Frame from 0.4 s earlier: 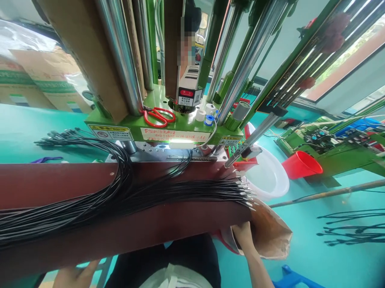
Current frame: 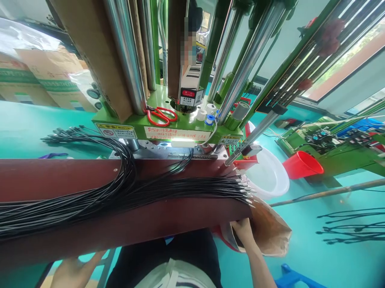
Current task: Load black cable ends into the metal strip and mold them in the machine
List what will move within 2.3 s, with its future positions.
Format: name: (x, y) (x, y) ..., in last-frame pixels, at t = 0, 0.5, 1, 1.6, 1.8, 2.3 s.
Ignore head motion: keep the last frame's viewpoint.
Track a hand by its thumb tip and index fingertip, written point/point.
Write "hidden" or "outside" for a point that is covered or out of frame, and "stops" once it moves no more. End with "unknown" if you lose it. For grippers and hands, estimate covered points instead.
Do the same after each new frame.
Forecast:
bunch of black cables with metal tips: (174, 189) (174, 189) (174, 189) (174, 189) (191, 182) (197, 192)
right hand: (230, 215)/(233, 206) (231, 215)/(232, 206) (235, 233)/(235, 217) (230, 248)/(223, 228) (225, 249)/(219, 233) (244, 182)/(232, 166)

